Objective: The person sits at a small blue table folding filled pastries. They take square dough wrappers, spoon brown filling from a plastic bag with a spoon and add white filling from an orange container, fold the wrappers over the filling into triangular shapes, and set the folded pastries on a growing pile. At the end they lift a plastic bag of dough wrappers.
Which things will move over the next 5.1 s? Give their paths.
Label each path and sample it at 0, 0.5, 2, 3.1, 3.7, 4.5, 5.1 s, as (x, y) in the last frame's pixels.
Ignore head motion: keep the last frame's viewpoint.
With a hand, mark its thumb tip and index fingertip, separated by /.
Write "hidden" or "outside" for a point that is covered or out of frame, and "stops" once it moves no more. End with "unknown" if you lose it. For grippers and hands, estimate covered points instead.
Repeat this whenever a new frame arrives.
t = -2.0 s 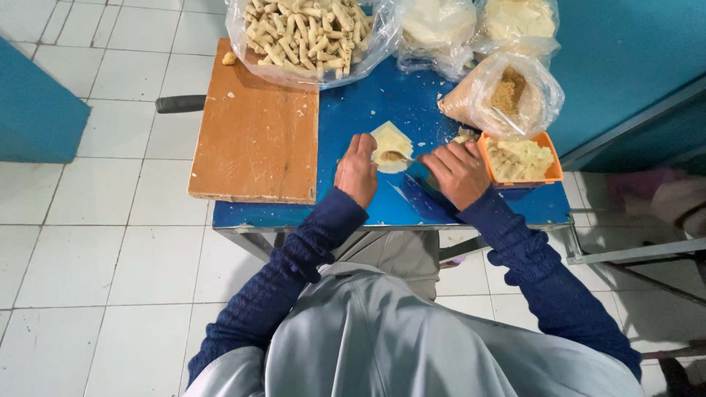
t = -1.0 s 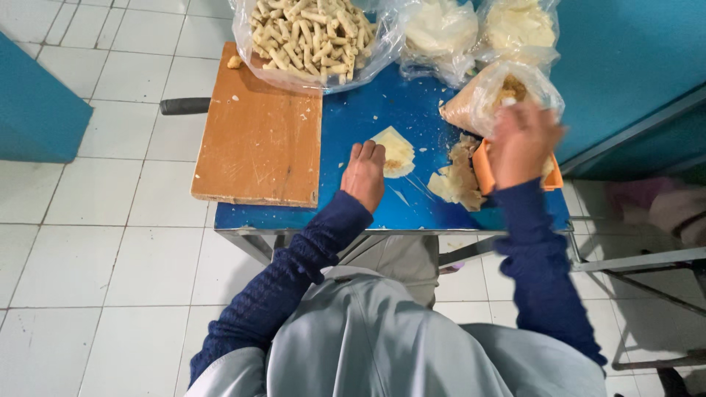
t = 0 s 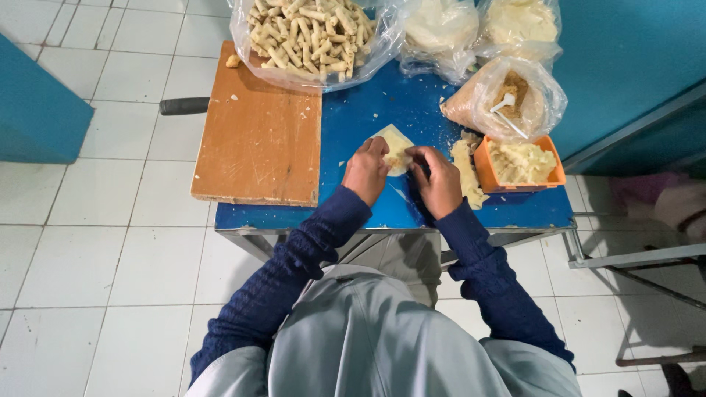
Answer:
filled dough wrapper: (394, 151) (394, 153) (392, 145) (394, 140) (393, 140) (386, 137) hidden
left hand: (385, 165)/(384, 151) (389, 179)/(387, 155) (391, 174)/(388, 158) (389, 157)/(386, 155) (379, 146)/(381, 144) (369, 179)/(383, 164) (371, 141)/(367, 132)
right hand: (413, 164)/(410, 152) (421, 172)/(407, 149) (404, 158)/(403, 153) (397, 164)/(399, 155) (397, 160)/(394, 153) (386, 138)/(374, 109) (475, 64)/(459, 54)

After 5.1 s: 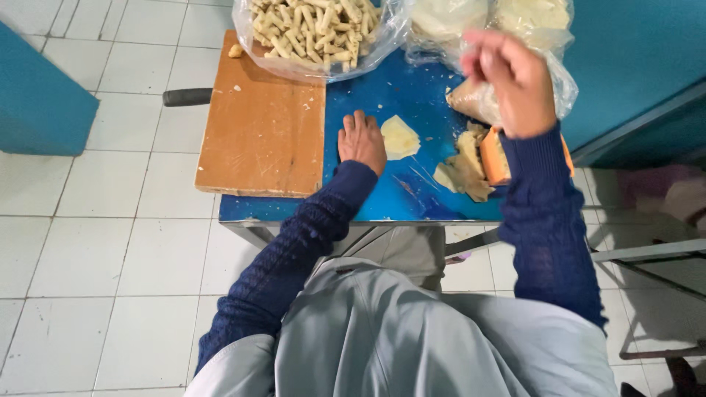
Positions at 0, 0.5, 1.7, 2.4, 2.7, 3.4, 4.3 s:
filled dough wrapper: (398, 138) (411, 135) (395, 163) (396, 161) (396, 160) (397, 165) (394, 165)
stack of square dough wrappers: (399, 139) (412, 137) (394, 165) (397, 164) (397, 162) (396, 168) (396, 168)
left hand: (376, 133)/(371, 123) (406, 113)/(401, 108) (381, 177)/(370, 149) (382, 196)/(401, 176) (379, 194)/(395, 177) (382, 193)/(396, 180) (382, 177)/(367, 160)
right hand: (483, 53)/(467, 43) (447, 179)/(451, 176) (418, 180)/(409, 171) (409, 192)/(412, 179) (410, 186)/(408, 181) (468, 158)/(457, 152) (504, 102)/(506, 97)

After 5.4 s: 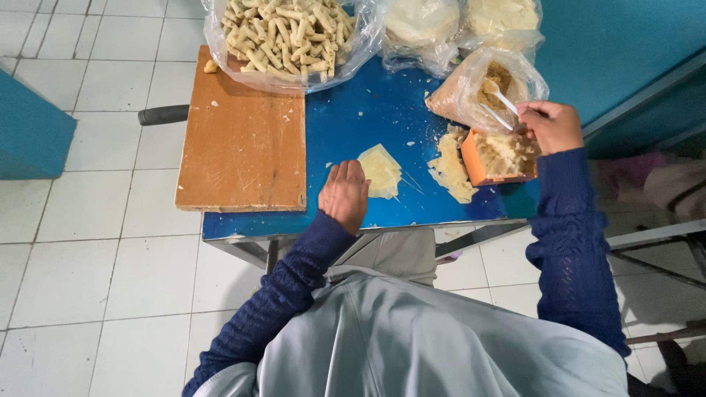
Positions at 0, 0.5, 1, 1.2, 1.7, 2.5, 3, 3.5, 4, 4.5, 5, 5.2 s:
white plastic spoon: (501, 96) (474, 140) (403, 183) (399, 184) (433, 157) (499, 101) stops
left hand: (367, 181)/(359, 174) (366, 186)/(358, 171) (363, 182)/(356, 171) (361, 182)/(356, 173) (363, 180)/(362, 171) (377, 200)/(377, 173) (383, 200)/(392, 175) (388, 201)/(392, 181) (381, 203)/(378, 178) (375, 172)/(374, 172) (374, 176)/(374, 174) (371, 171)/(375, 170)
right hand: (518, 108)/(514, 105) (504, 161)/(495, 151) (432, 194)/(428, 186) (435, 194)/(428, 187) (476, 179)/(472, 174) (409, 184)/(408, 178) (412, 182)/(407, 168) (417, 184)/(410, 169) (398, 190)/(393, 180) (393, 177)/(391, 171) (388, 177)/(390, 171) (387, 179)/(388, 173)

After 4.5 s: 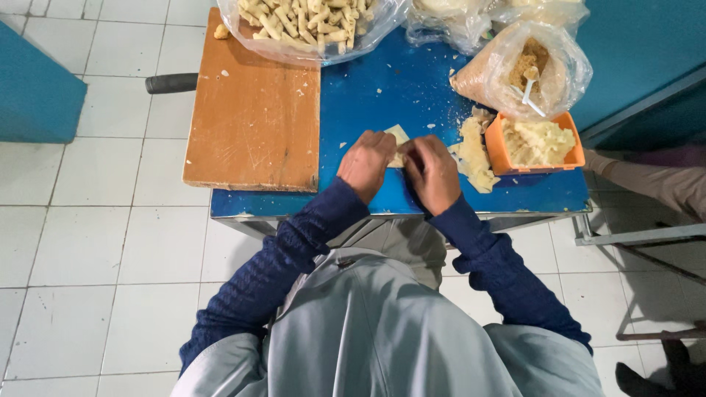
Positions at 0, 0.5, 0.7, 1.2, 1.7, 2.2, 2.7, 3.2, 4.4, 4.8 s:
filled dough wrapper: (397, 146) (399, 140) (399, 139) (398, 137) (395, 138) (389, 143) (388, 142) (390, 146) (392, 87) hidden
left hand: (389, 154)/(389, 153) (388, 158)/(388, 156) (385, 152)/(389, 152) (388, 156)/(388, 152) (374, 163)/(394, 153) (368, 174)/(384, 160) (367, 179)/(382, 163) (369, 184)/(384, 165) (379, 190)/(392, 165) (375, 193)/(389, 167)
right hand: (408, 160)/(406, 154) (403, 160)/(405, 154) (401, 161)/(403, 155) (399, 153)/(401, 147) (399, 154)/(402, 150) (399, 152)/(399, 148) (400, 152)/(397, 149) (408, 156)/(392, 135) (390, 65)/(382, 69) outside

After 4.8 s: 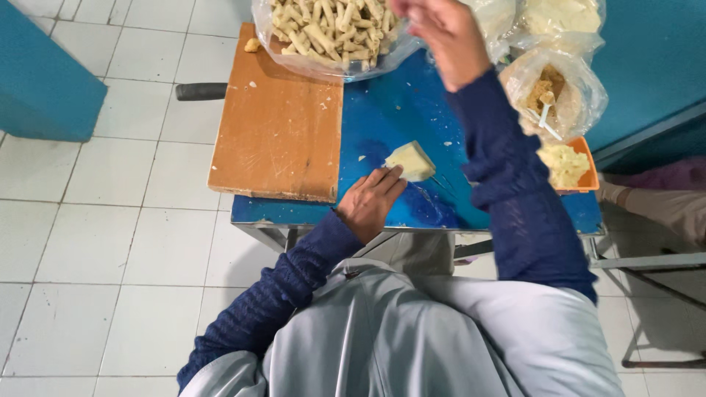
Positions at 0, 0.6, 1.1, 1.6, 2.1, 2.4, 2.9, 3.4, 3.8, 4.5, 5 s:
white plastic spoon: (546, 108) (540, 107) (542, 98) (547, 100) (545, 98) (542, 107) (545, 105) (563, 108) (523, 130) (426, 166) (471, 151)
left hand: (386, 206)/(402, 181) (389, 174)/(386, 162) (389, 170)/(381, 160) (389, 170)/(381, 158) (388, 171)/(377, 155) (387, 171)/(378, 159) (386, 169)/(378, 157) (386, 170)/(377, 156) (387, 171)/(378, 163) (389, 167)/(387, 163) (388, 166)/(388, 157)
right hand: (423, 11)/(407, 8) (552, 112)/(558, 112) (534, 118)/(542, 108) (562, 116)/(563, 107) (560, 111)/(559, 103) (559, 119)/(558, 109) (561, 117)/(561, 111) (586, 129)/(582, 122) (547, 154)/(540, 141) (459, 174)/(451, 169) (508, 169)/(504, 159)

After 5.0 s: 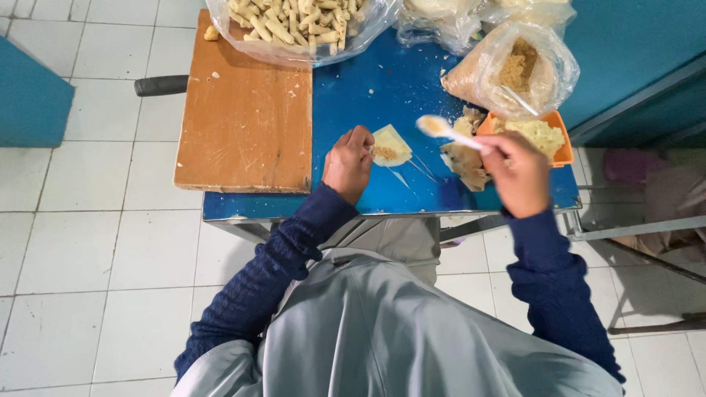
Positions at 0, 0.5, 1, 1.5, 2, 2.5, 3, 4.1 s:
white plastic spoon: (450, 132) (520, 83) stops
left hand: (368, 153)/(368, 143) (370, 161)/(372, 143) (370, 163)/(376, 143) (384, 169)/(382, 145) (378, 143)/(382, 142) (377, 149)/(378, 148) (379, 141)/(380, 142) (378, 142)/(378, 142)
right hand: (487, 148)/(483, 138) (500, 119)/(489, 107) (412, 157)/(414, 152) (402, 156)/(401, 151) (399, 145)/(399, 141) (399, 150)/(395, 142) (386, 151)/(393, 143) (392, 148)/(395, 140)

